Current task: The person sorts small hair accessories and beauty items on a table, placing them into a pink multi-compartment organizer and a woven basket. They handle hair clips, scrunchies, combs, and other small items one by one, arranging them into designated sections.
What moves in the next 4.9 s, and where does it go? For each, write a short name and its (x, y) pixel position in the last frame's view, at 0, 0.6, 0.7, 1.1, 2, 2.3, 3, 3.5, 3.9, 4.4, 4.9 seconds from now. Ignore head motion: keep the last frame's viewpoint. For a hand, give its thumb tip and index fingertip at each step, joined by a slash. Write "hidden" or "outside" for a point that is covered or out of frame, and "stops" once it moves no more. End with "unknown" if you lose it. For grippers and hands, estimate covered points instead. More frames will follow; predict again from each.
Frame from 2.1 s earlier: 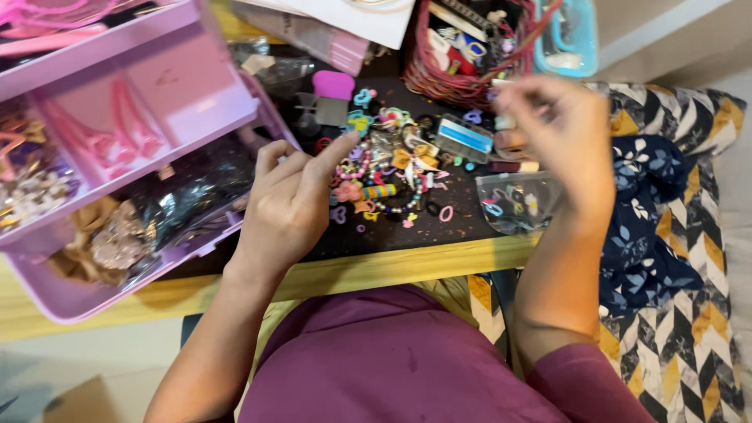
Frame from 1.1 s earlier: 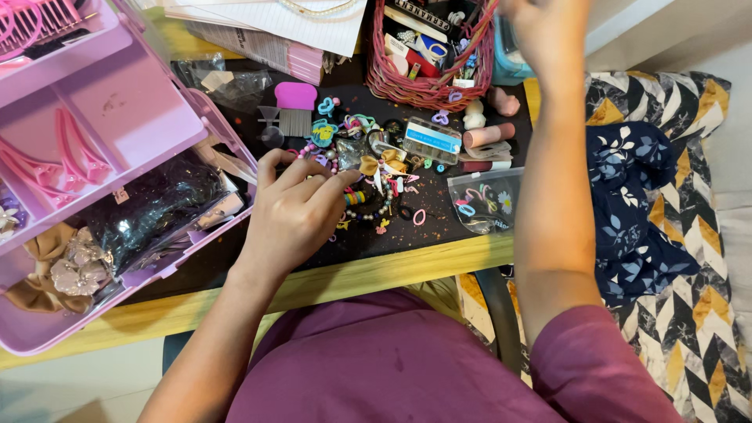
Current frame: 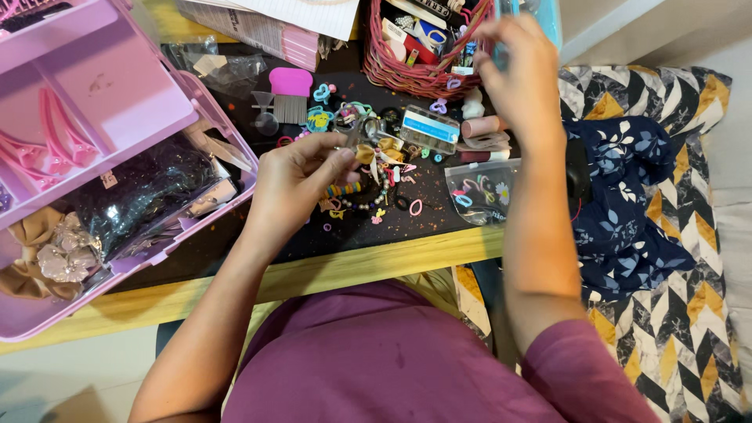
small metal scissors: (353, 136) (345, 137) (346, 138) (336, 138) (192, 78) (235, 77) (257, 108) stops
bunch of black pens and white nail file: (418, 11) hidden hidden hidden hidden hidden (408, 5) outside outside outside (403, 104)
left hand: (346, 155)/(351, 144) (340, 161)/(344, 143) (340, 162)/(344, 146) (336, 161)/(333, 149) (218, 115)/(158, 53) (261, 121)/(253, 70) (329, 126)/(303, 85) (329, 128)/(299, 83) (326, 133)/(294, 85) (335, 127)/(293, 84) (340, 160)/(295, 111)
right hand: (478, 63)/(470, 40) (473, 17)/(480, 4) (491, 10)/(493, 2) outside (301, 93)/(293, 76) (321, 125)/(315, 107) (410, 16)/outside (419, 4)/outside (420, 4)/outside outside (409, 111)/(402, 98)

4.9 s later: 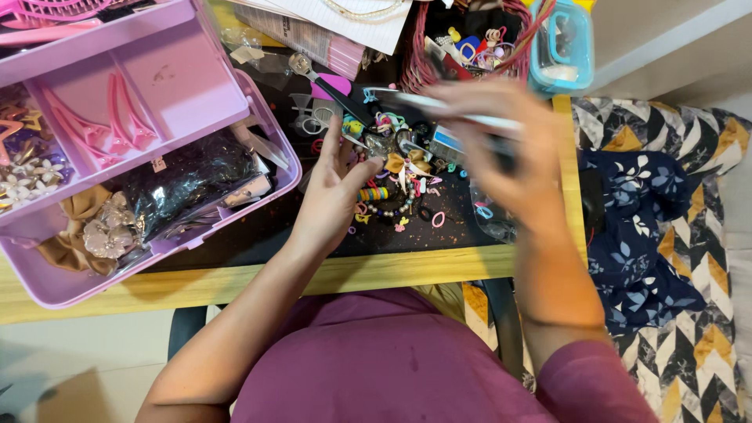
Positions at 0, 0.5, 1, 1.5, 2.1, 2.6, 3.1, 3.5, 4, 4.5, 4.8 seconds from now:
bunch of black pens and white nail file: (456, 114) (318, 85) (352, 73) stops
black fabric hair bow: hidden hidden hidden (449, 20) (449, 20) (449, 20) (465, 15) (481, 9) (483, 26) (469, 18) (463, 33)
red woven basket: (468, 47) (468, 47) (468, 47) (468, 47) (468, 47) (468, 47) (468, 47) (468, 47) (472, 61) (472, 56) (471, 64)
left hand: (378, 164)/(336, 114) (360, 139)/(335, 97) (371, 133)/(341, 92) (378, 135)/(378, 95) (395, 134)/(400, 107) (396, 134)/(402, 109) (391, 131)/(396, 105) (397, 135)/(403, 110) (452, 88)/(436, 24) (450, 34)/(449, 5) (437, 38)/outside
right hand: (457, 122)/(454, 109) (312, 117)/(309, 86) (518, 97)/(515, 95) (485, 24)/outside (481, 14)/(469, 1) (485, 3)/outside (492, 32)/(501, 20) outside (558, 2)/outside (538, 15)/outside (540, 8)/(506, 6)

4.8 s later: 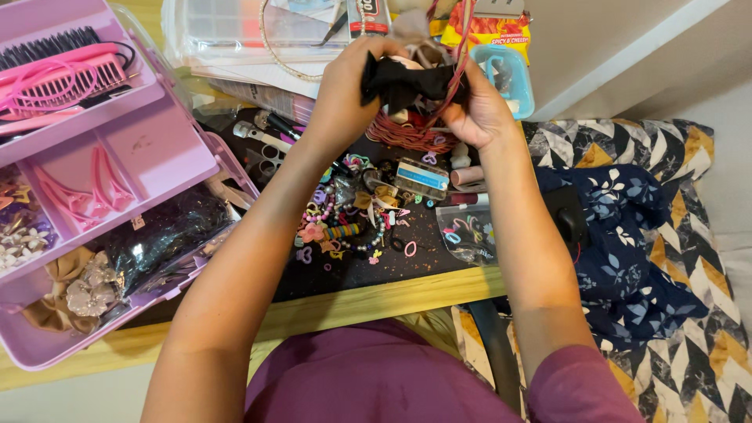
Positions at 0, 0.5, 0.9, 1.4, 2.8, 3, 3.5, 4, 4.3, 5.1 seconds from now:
black fabric hair bow: (409, 81) (342, 146) (309, 193) (311, 216) (160, 202) (137, 208) (140, 251) (150, 266) (175, 279) (124, 283)
black fabric hair bow: hidden (328, 77) (345, 100) (327, 121) (172, 263) stops
pale pink fabric hair bow: (414, 42) (369, 113) (339, 157) (340, 178) (345, 163) (289, 166) (238, 227) (253, 210) (249, 198) (278, 202)
brown fabric hair bow: (417, 32) (375, 95) (343, 125) (391, 129) (311, 152) (259, 191) (251, 185) (243, 180) (239, 177) hidden
red woven basket: (421, 106) (419, 92) (412, 88) stops
left hand: (382, 90)/(396, 56) (350, 138)/(354, 111) (328, 163)/(304, 142) (339, 188)/(302, 169) (174, 192)/(127, 175) (157, 230)/(78, 193) (148, 274)/(117, 237) (145, 283)/(126, 269) (169, 292)/(159, 281) (111, 276)/(104, 256)
right hand: (471, 54)/(444, 55) (454, 68)/(452, 56) (414, 152)/(412, 155) (410, 150)/(422, 120) (334, 183)/(339, 151) (278, 213)/(280, 192) (252, 211)/(219, 198) (250, 195)/(233, 189) (252, 196)/(247, 183) (284, 192)/(267, 178)

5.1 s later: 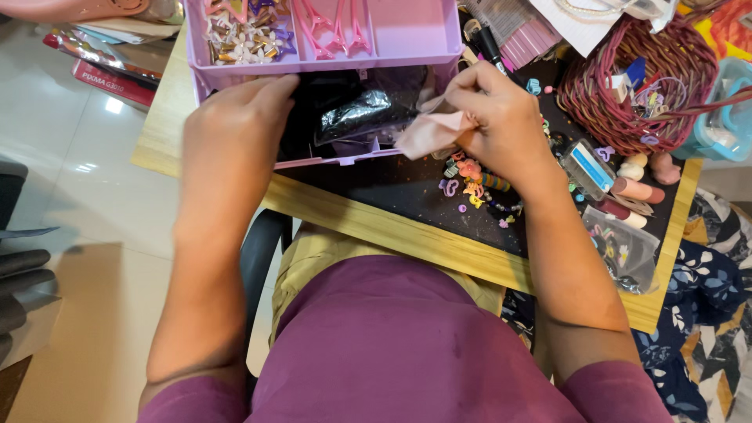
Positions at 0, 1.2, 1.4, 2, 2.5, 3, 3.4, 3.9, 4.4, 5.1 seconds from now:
red lip gloss tube with white cap: hidden hidden hidden hidden hidden hidden hidden (664, 104) (735, 191) (593, 156)
black fabric hair bow: (300, 118) (283, 121) stops
pale pink fabric hair bow: (439, 129) (321, 108) (301, 100) (337, 109) (321, 116) (283, 108) stops
left hand: (282, 102)/(289, 79) (271, 108)/(270, 91) (262, 133)/(251, 98) (314, 119)/(316, 99) (337, 154)/(315, 95) (411, 159)/(382, 167) (521, 184)/(497, 197) (491, 185)/(545, 165) (517, 172)/(481, 187) (493, 184)/(530, 167)
right hand: (453, 124)/(454, 100) (352, 122)/(351, 90) (337, 146)/(325, 119) (399, 135)/(390, 109) (384, 174)/(380, 121) (643, 142)/(646, 148) (650, 113)/(681, 93) (647, 98)/(652, 96) (731, 194)/outside (569, 169)/(589, 178)

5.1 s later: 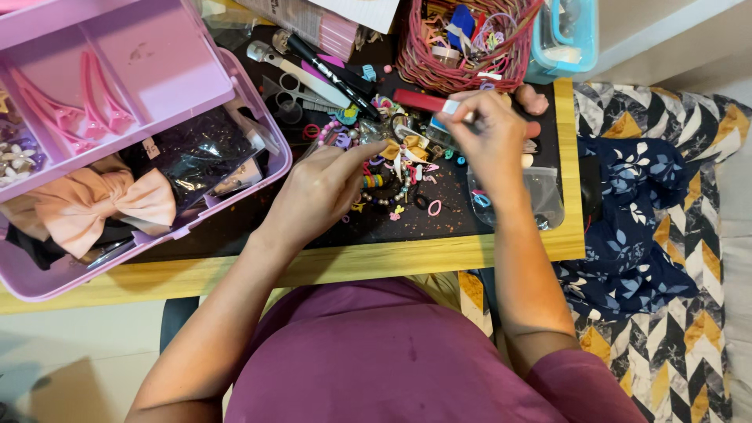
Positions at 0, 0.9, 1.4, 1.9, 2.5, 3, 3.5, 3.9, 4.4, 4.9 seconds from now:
pink fine-tooth lice comb: (331, 63) (331, 63) (331, 63) (342, 83) (355, 106) (395, 121) (375, 91) (371, 109) (397, 113) (369, 85)
blue fine-tooth lice comb: (461, 26) (461, 26) (461, 26) (461, 26) (461, 26) (461, 26) (465, 11) outside (570, 55) (458, 117)
red lip gloss tube with white cap: (432, 105) (457, 99) (468, 110) stops
bunch of black pens and white nail file: (317, 76) (317, 76) (301, 65) (298, 61) (276, 74) stops
left hand: (360, 173)/(380, 143) (349, 183)/(379, 153) (347, 185)/(368, 144) (360, 142)/(336, 93) (363, 148)/(342, 101) (385, 137)/(375, 132) (369, 118)/(370, 79) (364, 120)/(376, 106) (377, 122)/(379, 139) (373, 116)/(372, 106)
right hand: (441, 115)/(460, 116) (450, 115)/(462, 103) (326, 66)/(326, 43) (338, 93)/(316, 39) (355, 103)/(354, 71) (464, 130)/(469, 120) (441, 26)/(438, 5) (480, 7)/outside (582, 54)/(597, 44) (492, 105)/(499, 77)

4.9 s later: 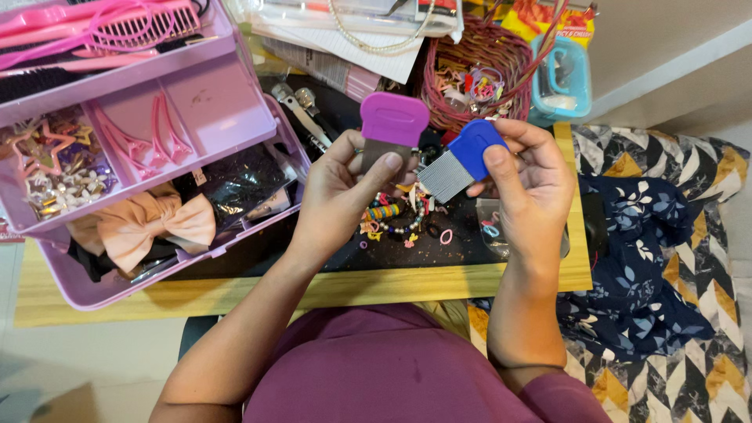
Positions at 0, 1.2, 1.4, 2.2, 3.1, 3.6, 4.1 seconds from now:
pink fine-tooth lice comb: (390, 135) (414, 136) (417, 130) (425, 137) (437, 147) (443, 151) (416, 140)
blue fine-tooth lice comb: (464, 160) (452, 168) (447, 168) (468, 151) (503, 167) (494, 185) (475, 173)
left hand: (391, 158)/(390, 149) (422, 180)/(424, 171) (422, 177)/(421, 176) (428, 178)/(417, 183) (437, 183)/(451, 181) (443, 184)/(458, 186) (416, 163)/(421, 172)
right hand: (495, 149)/(501, 126) (469, 161)/(478, 139) (465, 164)/(475, 144) (498, 140)/(508, 117) (539, 149)/(543, 130) (521, 158)/(526, 141) (498, 155)/(506, 138)

